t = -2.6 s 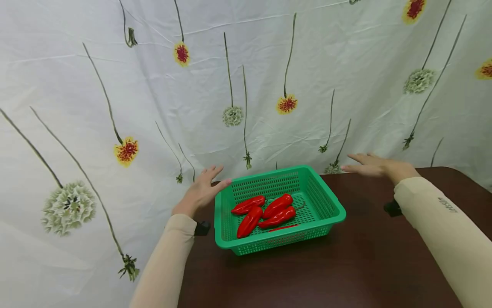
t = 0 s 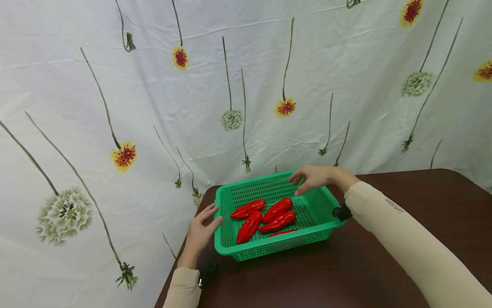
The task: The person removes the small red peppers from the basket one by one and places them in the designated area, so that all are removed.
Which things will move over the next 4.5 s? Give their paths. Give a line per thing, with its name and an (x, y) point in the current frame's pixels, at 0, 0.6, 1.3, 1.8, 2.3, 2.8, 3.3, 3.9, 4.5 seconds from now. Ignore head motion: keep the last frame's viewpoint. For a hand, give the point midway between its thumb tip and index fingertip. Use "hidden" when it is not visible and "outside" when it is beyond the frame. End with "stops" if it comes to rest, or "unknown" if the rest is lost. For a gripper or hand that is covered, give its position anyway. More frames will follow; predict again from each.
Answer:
right hand: (281, 189) (277, 196) (278, 204) (277, 212) (279, 217) (280, 219) (282, 221) stops

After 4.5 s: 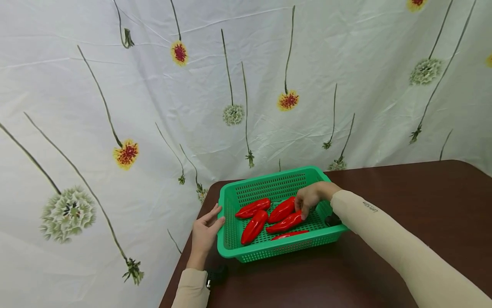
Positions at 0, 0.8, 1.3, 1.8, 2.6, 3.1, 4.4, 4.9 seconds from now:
red chili pepper: (287, 222) (286, 224) (285, 218) (289, 208) (294, 193) (303, 185) (343, 175) (355, 176)
right hand: (289, 216) (288, 215) (287, 210) (288, 199) (295, 185) (307, 177) (347, 171) (362, 174)

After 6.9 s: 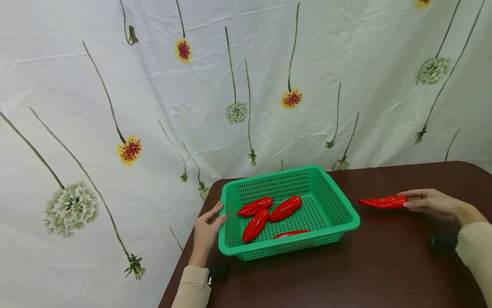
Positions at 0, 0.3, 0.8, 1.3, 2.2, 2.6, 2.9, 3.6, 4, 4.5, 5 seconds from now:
right hand: (387, 201) (387, 201) (386, 201) (386, 202) (387, 202) (388, 200) (388, 198) (395, 188) (373, 172) (340, 168) (313, 168)

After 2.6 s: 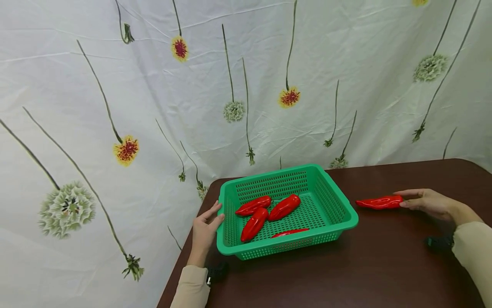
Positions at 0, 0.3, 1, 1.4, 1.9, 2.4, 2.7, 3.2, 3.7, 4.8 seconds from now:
right hand: (386, 198) (387, 196) (393, 186) (371, 170) (338, 166) (311, 166) (295, 168) (284, 175) (279, 184) (281, 192)

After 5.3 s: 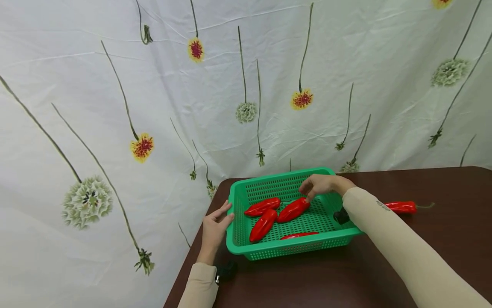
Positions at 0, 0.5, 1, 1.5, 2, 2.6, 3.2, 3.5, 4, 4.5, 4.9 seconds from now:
right hand: (292, 196) (293, 199) (295, 203) (296, 205) (298, 207) (298, 208) (296, 207) (295, 206) (293, 203) (292, 201) (294, 197)

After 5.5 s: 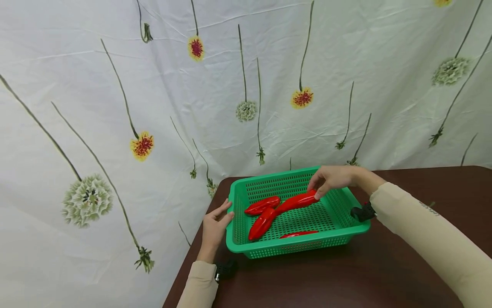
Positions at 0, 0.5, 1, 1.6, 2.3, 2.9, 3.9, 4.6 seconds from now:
red chili pepper: (299, 201) (305, 193) (328, 186) (349, 188) (371, 192) (382, 202) (393, 209) (397, 214)
right hand: (301, 196) (308, 189) (333, 183) (356, 186) (378, 192) (386, 200) (398, 211) (405, 214)

